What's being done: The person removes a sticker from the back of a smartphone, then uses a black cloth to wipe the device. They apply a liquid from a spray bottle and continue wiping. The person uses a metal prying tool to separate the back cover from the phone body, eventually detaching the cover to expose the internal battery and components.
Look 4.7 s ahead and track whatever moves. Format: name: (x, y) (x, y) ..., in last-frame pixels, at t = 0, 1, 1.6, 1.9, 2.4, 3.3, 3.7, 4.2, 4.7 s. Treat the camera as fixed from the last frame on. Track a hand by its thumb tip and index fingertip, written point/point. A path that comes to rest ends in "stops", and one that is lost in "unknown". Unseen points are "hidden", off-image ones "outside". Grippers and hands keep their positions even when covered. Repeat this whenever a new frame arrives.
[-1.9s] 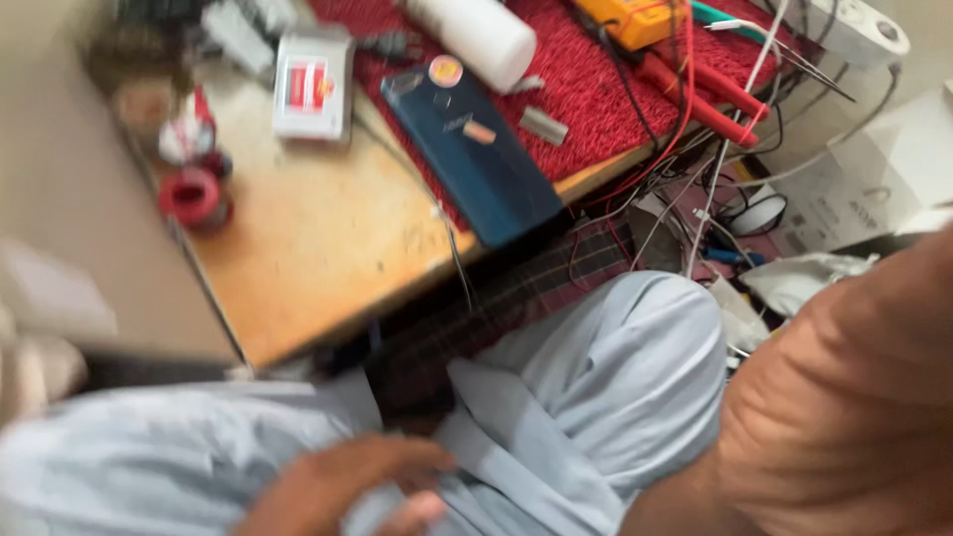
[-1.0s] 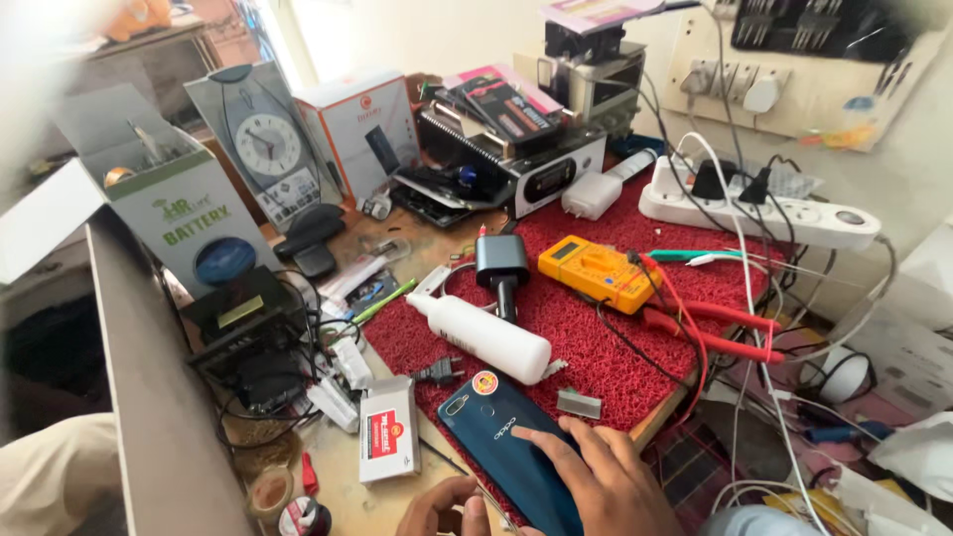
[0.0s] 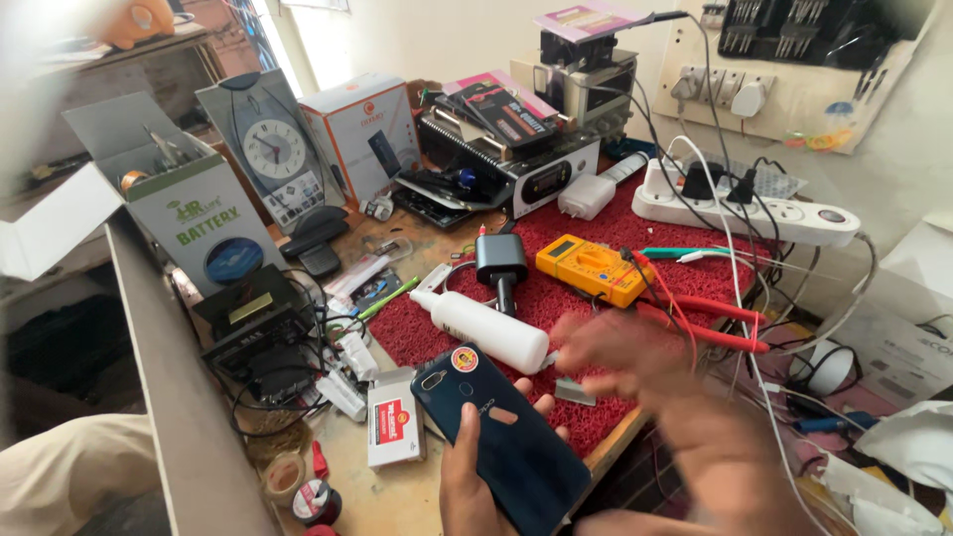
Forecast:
dark blue Oppo smartphone: (499, 439) (525, 485) (489, 481) (485, 488) (490, 482) (528, 487) (530, 477) stops
small flat metal prying blade: (575, 392) (575, 392) (575, 392) (575, 392) (561, 410) (542, 380) (554, 383) (559, 386) (557, 377)
left hand: (458, 404)/(495, 376) (489, 468)/(534, 447) (455, 453)/(489, 426) (437, 449)/(491, 420) (481, 451)/(500, 457) (535, 466)/(544, 461) (546, 469)/(549, 447) (547, 464)/(553, 450) (552, 461)/(551, 443)
right hand: (563, 511)/(561, 403) outside/(794, 499) (573, 522)/(559, 449) (585, 504)/(570, 442) (556, 422)/(567, 403) (538, 384)/(533, 365) (554, 390)/(544, 370) (555, 390)/(544, 378) (551, 374)/(544, 387)

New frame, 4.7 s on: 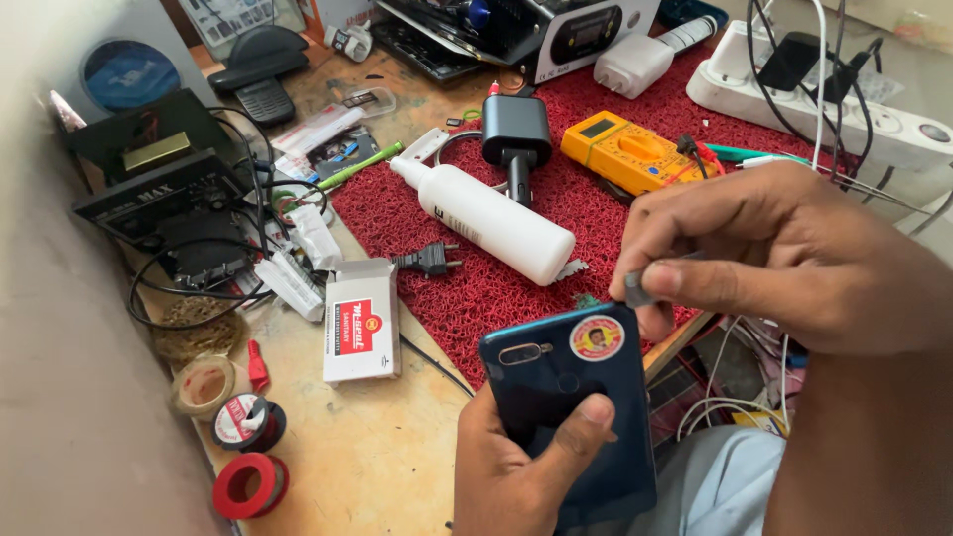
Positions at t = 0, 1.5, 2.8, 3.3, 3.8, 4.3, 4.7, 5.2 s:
dark blue Oppo smartphone: (570, 421) (590, 446) (502, 493) (482, 495) (464, 490) (553, 464) (578, 495) (587, 482)
small flat metal prying blade: (637, 287) (656, 319) (469, 296) (420, 321) (380, 326) (551, 307) (624, 357) (646, 357)
black ESD anti-static sheet with gold print: hidden hidden hidden hidden (732, 371) outside (833, 327) (771, 327)
left hand: (606, 405)/(594, 374) (616, 405)/(597, 373) (462, 436)/(480, 412) (440, 452)/(483, 432) (421, 434)/(462, 408) (551, 423)/(538, 393) (605, 460)/(577, 423) (623, 447)/(592, 412)
right hand: (655, 284)/(630, 303) (669, 337)/(663, 352) (675, 367)/(690, 332) (702, 372)/(705, 325) (718, 367)/(726, 335) (886, 420)/(916, 398) (747, 291)/(718, 254) (712, 313)/(679, 299)

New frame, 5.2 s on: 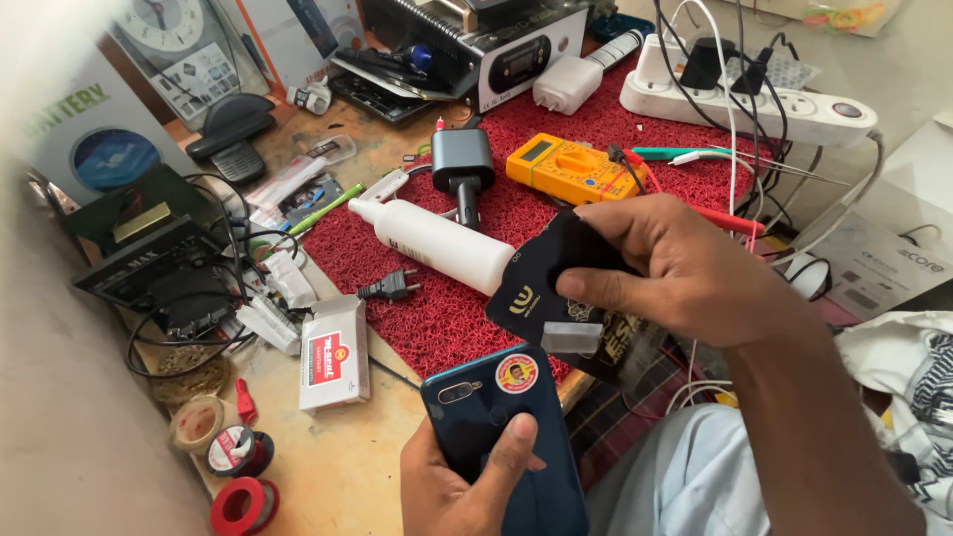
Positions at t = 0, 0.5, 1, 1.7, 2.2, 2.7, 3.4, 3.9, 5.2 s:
dark blue Oppo smartphone: (506, 454) (493, 421) (467, 409) (468, 379) (478, 303) (487, 227) (489, 266) (490, 269) (501, 264)
small flat metal prying blade: (572, 338) (533, 293) (452, 273) (439, 251) hidden hidden hidden hidden hidden
black ESD anti-static sheet with gold print: (573, 298) (561, 268) (415, 229) (415, 229) (415, 229) (568, 114) (606, 151) (611, 172) (633, 152)
left hand: (530, 419)/(513, 393) (502, 377)/(495, 366) (465, 372)/(452, 351) (402, 275)/(407, 275) (384, 166)/(373, 169) (516, 195)/(506, 194) (524, 210)/(519, 182) (530, 211)/(522, 185) (558, 213)/(555, 181)
right hand: (564, 292)/(547, 283) (519, 250)/(499, 232) (497, 293)/(491, 251) (460, 221)/(468, 231) (492, 177)/(492, 156) (535, 180)/(538, 161) (552, 202)/(542, 166) (556, 203)/(553, 177) (599, 207)/(602, 197)

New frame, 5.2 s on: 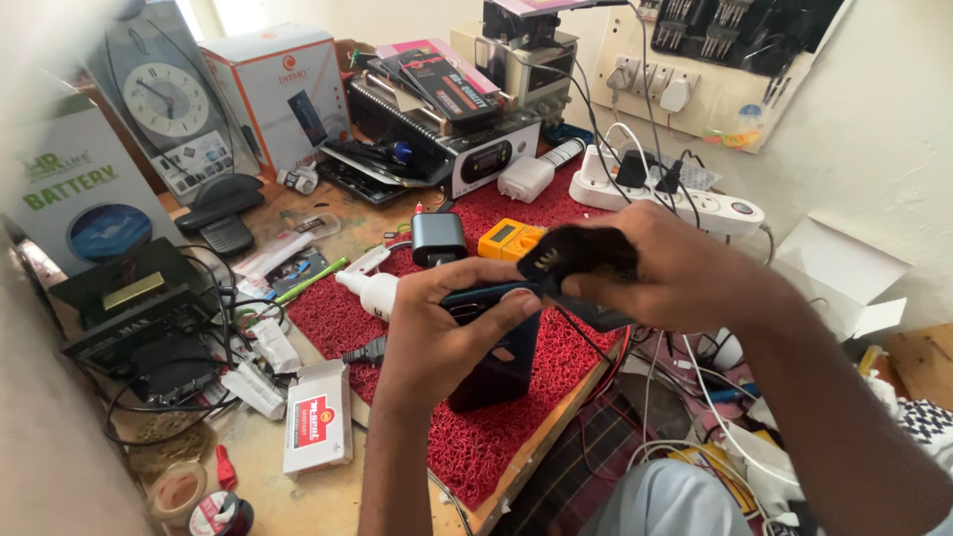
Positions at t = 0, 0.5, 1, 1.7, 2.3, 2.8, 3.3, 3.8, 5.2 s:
dark blue Oppo smartphone: (491, 345) (495, 351) (499, 349) (513, 349) stops
black ESD anti-static sheet with gold print: (593, 268) (588, 283) (596, 295) (611, 301) (620, 303) (602, 306) (617, 307) (612, 279) (545, 297)
left hand: (537, 305)/(533, 279) (532, 307)/(530, 286) (541, 312)/(540, 285) (550, 302)/(556, 287) (528, 283)/(553, 291) (523, 278)/(541, 288) (522, 274)/(540, 282) (470, 262)/(536, 278) (551, 362)/(552, 354)
right hand: (568, 301)/(569, 293) (556, 296)/(564, 283) (570, 305)/(572, 299) (581, 307)/(575, 293) (579, 319)/(578, 308) (566, 330)/(566, 316) (588, 323)/(578, 303) (584, 294)/(576, 270) (529, 332)/(519, 316)

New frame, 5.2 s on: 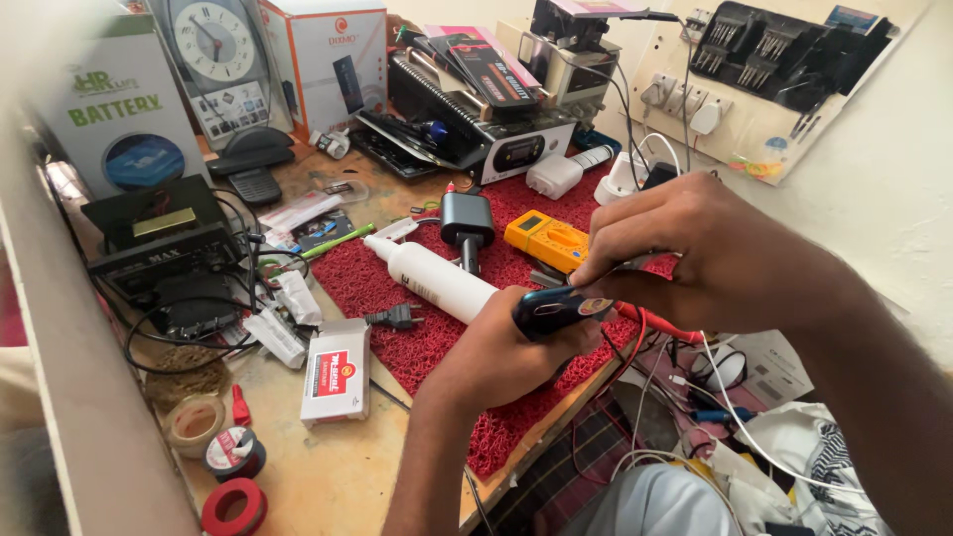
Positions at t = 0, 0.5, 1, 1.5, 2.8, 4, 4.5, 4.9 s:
dark blue Oppo smartphone: (560, 320) (564, 320) (545, 332) (536, 346) (537, 357) (553, 420) (505, 429) (495, 413)
black ESD anti-static sheet with gold print: (633, 265) (607, 250) (561, 256) (480, 264) (585, 159) (590, 398) outside outside
left hand: (597, 343)/(596, 337) (598, 332)/(592, 325) (588, 325)/(585, 309) (589, 312)/(596, 309) (575, 330)/(584, 300) (470, 328)/(483, 282) (486, 416)/(487, 377) (479, 411)/(466, 367)
right hand: (597, 303)/(592, 285) (583, 292)/(579, 271) (535, 290)/(523, 271) (483, 292)/(475, 286) (516, 322)/(512, 298) (609, 410)/(606, 396) (651, 500)/(647, 471) (625, 534)/(627, 527)

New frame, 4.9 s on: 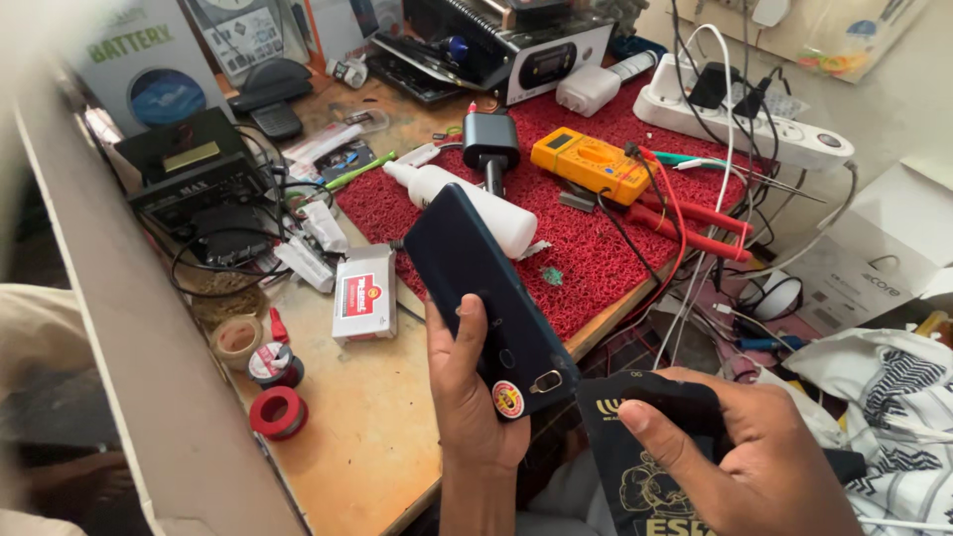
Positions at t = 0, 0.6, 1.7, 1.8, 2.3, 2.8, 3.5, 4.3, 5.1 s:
dark blue Oppo smartphone: (491, 302) (493, 298) (525, 298) (524, 296) (523, 292) (564, 389) (589, 507) (582, 504) (577, 512)
black ESD anti-static sheet with gold print: (660, 462) (671, 446) (662, 369) (662, 368) (658, 344) (701, 394) outside outside outside
left hand: (473, 298)/(462, 260) (499, 304)/(459, 267) (542, 300)/(504, 270) (538, 300)/(502, 270) (537, 306)/(498, 277) (585, 378)/(577, 327) (540, 455)/(523, 386) (565, 476)/(530, 406) (544, 488)/(518, 419)
right hand: (631, 417)/(635, 414) (629, 390)/(635, 387) (611, 333)/(611, 339) (613, 330)/(609, 339) (610, 318)/(602, 319) (642, 396)/(650, 399) outside outside outside

